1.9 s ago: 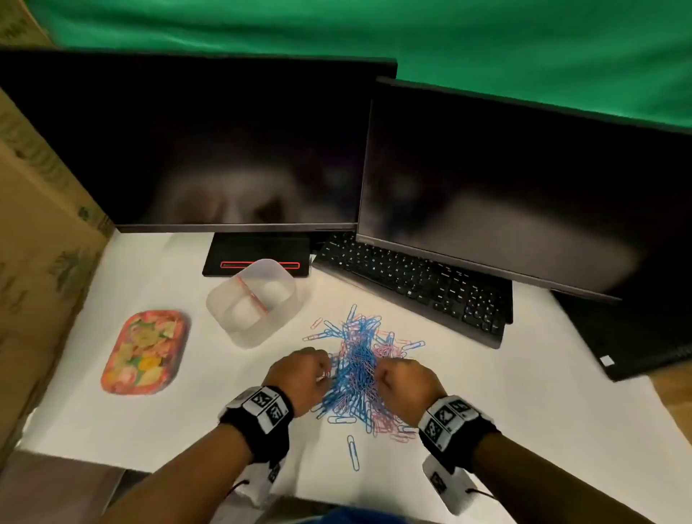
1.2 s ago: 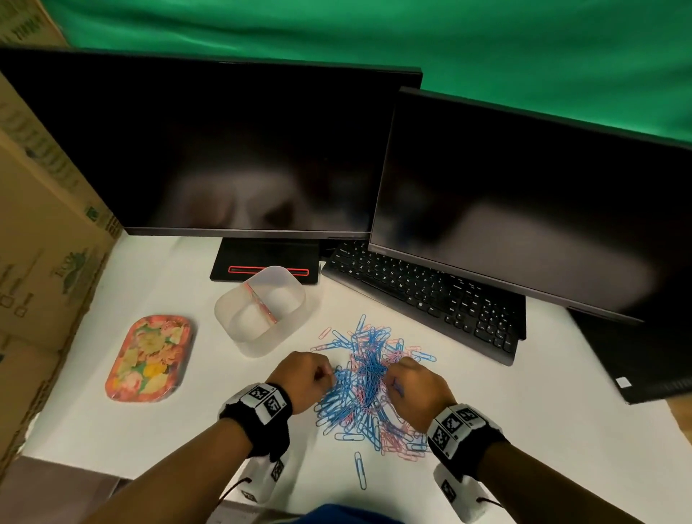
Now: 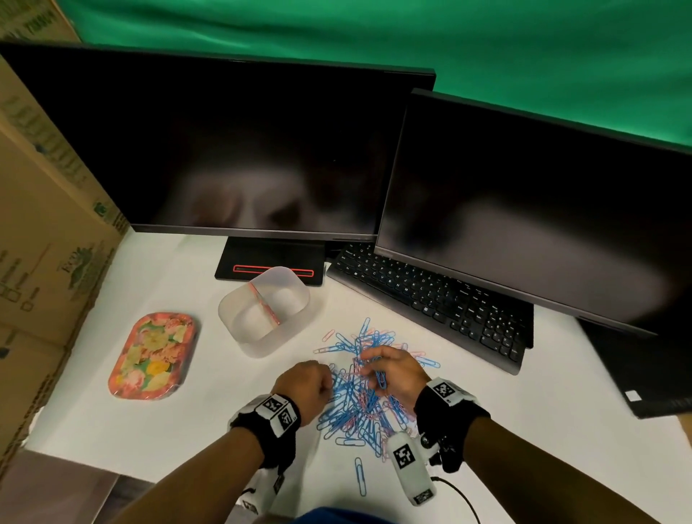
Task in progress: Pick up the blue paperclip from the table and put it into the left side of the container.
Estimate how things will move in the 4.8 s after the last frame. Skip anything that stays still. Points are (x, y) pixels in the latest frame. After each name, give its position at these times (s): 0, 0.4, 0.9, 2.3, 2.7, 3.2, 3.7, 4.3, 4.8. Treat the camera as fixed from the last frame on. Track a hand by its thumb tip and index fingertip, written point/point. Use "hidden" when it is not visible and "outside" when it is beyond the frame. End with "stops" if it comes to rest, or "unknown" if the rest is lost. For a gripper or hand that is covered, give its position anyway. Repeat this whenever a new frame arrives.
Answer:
small bunch of blue paperclips: (382, 379) (373, 372) (279, 312) (242, 326) (242, 326) (242, 326) (242, 326) hidden hidden
blue paperclip: hidden hidden (245, 309) (260, 325) (260, 325) (260, 325) (260, 325) hidden hidden
small bunch of blue paperclips: hidden hidden hidden hidden (372, 387) (370, 388) (358, 377) (266, 309) hidden
left hand: (329, 389)/(328, 390) (321, 375)/(332, 355) (245, 320)/(246, 319) (315, 379)/(320, 380) (315, 388)/(326, 388) (315, 400)/(318, 395) (304, 383)/(321, 375) (237, 321)/(246, 309) (268, 321)/(273, 307)
right hand: (373, 368)/(361, 359) (359, 357)/(352, 356) (261, 302)/(257, 304) (345, 403)/(340, 407) (368, 375)/(361, 369) (354, 371)/(348, 373) (345, 363)/(336, 365) (261, 303)/(256, 303) (340, 346)/(327, 348)

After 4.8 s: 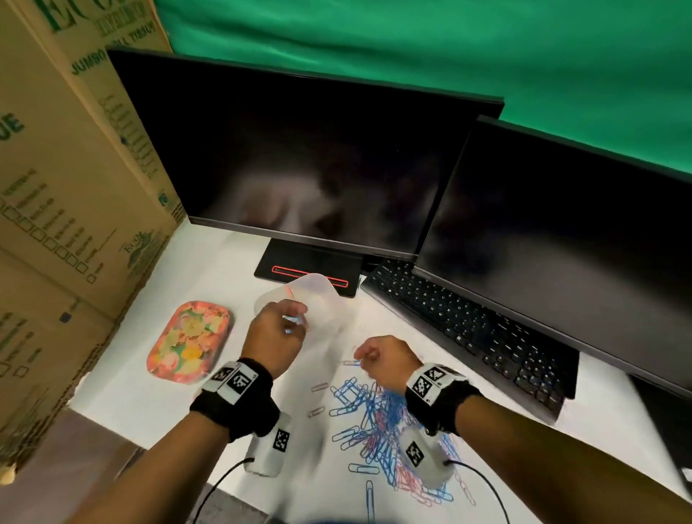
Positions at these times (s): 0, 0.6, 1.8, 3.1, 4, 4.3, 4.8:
small bunch of blue paperclips: hidden hidden hidden (443, 372) (312, 313) hidden hidden
left hand: (300, 326)/(307, 312) (342, 388)/(343, 385) (333, 379)/(343, 381) (340, 403)/(337, 398) (276, 309)/(280, 309) (275, 295)/(281, 291) (335, 364)/(341, 363)
right hand: (367, 362)/(353, 362) (434, 398)/(425, 392) (424, 430)/(412, 422) (447, 367)/(433, 358) (298, 298)/(296, 309) (299, 293)/(297, 289) (397, 372)/(387, 369)

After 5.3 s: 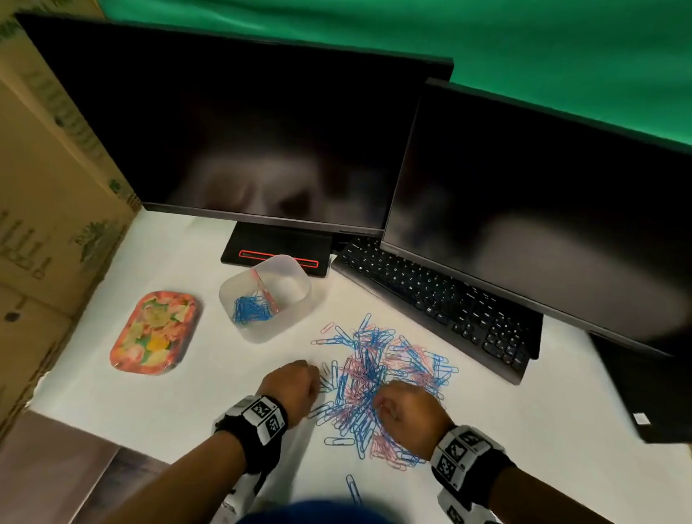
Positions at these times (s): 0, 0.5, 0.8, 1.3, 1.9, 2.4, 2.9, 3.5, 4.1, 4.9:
blue paperclip: (354, 489) (350, 488) (349, 474) (350, 479) hidden hidden hidden hidden hidden hidden
small bunch of blue paperclips: hidden hidden hidden hidden hidden hidden hidden hidden (366, 400) (370, 369)
left hand: (312, 387)/(314, 389) (314, 379)/(321, 377) (313, 377)/(327, 371) (304, 391)/(331, 365) (317, 392)/(329, 396) (329, 412)/(328, 410) (313, 398)/(327, 387) (310, 382)/(315, 382) (315, 390)/(320, 401) (306, 394)/(306, 392)
right hand: (383, 409)/(374, 409) (360, 488)/(364, 483) (369, 470)/(356, 465) (372, 464)/(356, 464) (356, 434)/(353, 440) (371, 402)/(366, 401) (367, 403)/(359, 409) (361, 435)/(354, 431) (356, 406)/(352, 411) (362, 359)/(349, 356)

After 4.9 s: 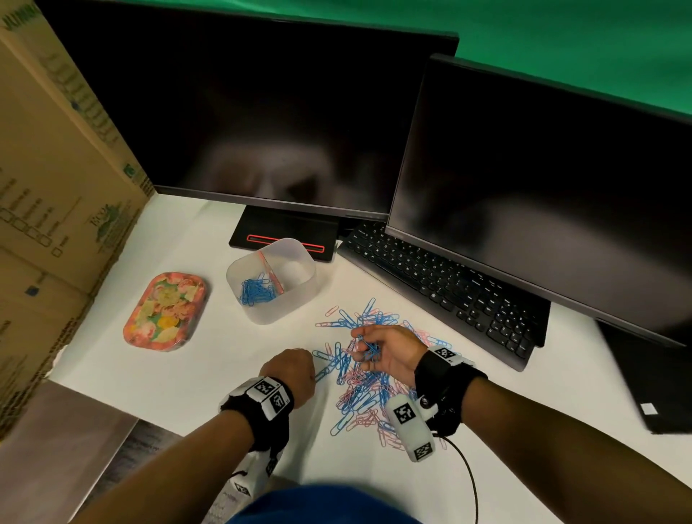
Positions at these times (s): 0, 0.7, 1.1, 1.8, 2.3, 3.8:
small bunch of blue paperclips: (372, 350) (358, 348) (280, 271) hidden hidden hidden
small bunch of blue paperclips: hidden (320, 354) (250, 273) hidden hidden hidden
left hand: (309, 373)/(309, 372) (312, 353)/(308, 356) (254, 285)/(256, 273) (276, 288)/(280, 288) (320, 352)/(322, 352) (338, 348)/(336, 338)
right hand: (364, 339)/(352, 337) (343, 337)/(343, 339) (275, 263)/(271, 260) (328, 307)/(320, 309) (368, 360)/(356, 360) (389, 337)/(378, 339)

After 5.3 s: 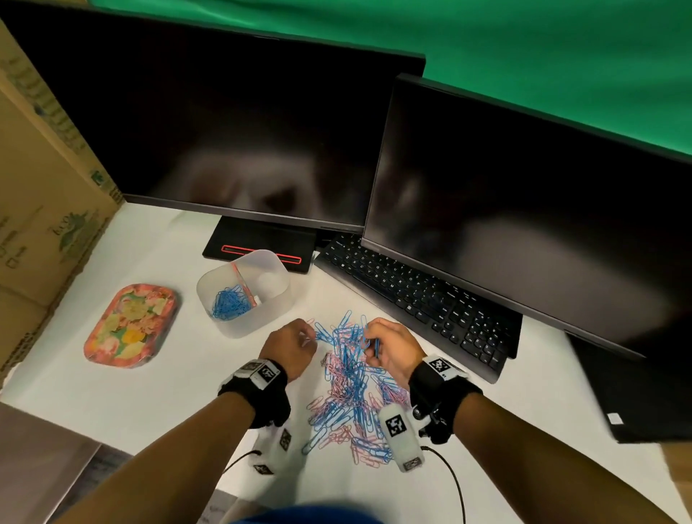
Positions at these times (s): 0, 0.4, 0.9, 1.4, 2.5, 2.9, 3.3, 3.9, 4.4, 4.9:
small bunch of blue paperclips: (375, 347) (388, 345) (311, 311) hidden hidden hidden hidden hidden hidden hidden
left hand: (312, 340)/(312, 339) (308, 335)/(304, 331) (255, 302)/(264, 293) (211, 273)/(217, 270) (322, 433)/(318, 428) (313, 396)/(307, 387) (302, 390)/(297, 391) (304, 370)/(320, 364) (321, 332)/(330, 326) (321, 335)/(318, 329)
right hand: (366, 337)/(371, 339) (387, 335)/(386, 338) (302, 297)/(297, 306) (221, 277)/(227, 278) (382, 479)/(385, 468) (360, 425)/(362, 416) (362, 414)/(350, 407) (380, 388)/(366, 369) (418, 371)/(421, 380) (427, 355)/(419, 346)

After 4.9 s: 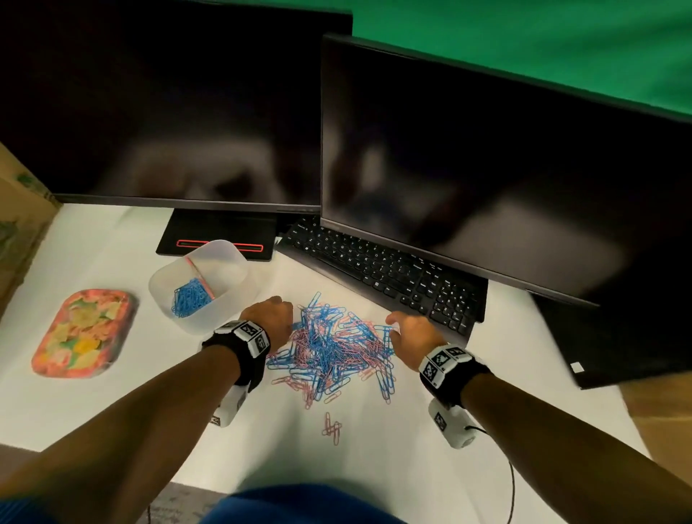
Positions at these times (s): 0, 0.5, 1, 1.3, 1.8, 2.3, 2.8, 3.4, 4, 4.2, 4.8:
small bunch of blue paperclips: hidden hidden (254, 297) (178, 294) hidden hidden hidden hidden hidden hidden hidden
small bunch of blue paperclips: hidden hidden (337, 300) (254, 291) hidden hidden hidden hidden hidden hidden hidden
left hand: (289, 321)/(286, 315) (284, 330)/(287, 325) (253, 290)/(263, 288) (168, 264)/(182, 275) (154, 253)/(166, 258) (268, 349)/(279, 343) (247, 344)/(249, 346) (278, 358)/(275, 350) (274, 357)/(279, 341) (271, 359)/(272, 353) (269, 361)/(273, 354)
right hand: (397, 329)/(389, 320) (397, 334)/(394, 329) (340, 306)/(343, 301) (241, 287)/(227, 277) (181, 273)/(183, 278) (327, 327)/(314, 330) (337, 356)/(327, 354) (346, 361)/(334, 361) (335, 404)/(328, 401) (323, 386)/(322, 389) (356, 342)/(345, 332)

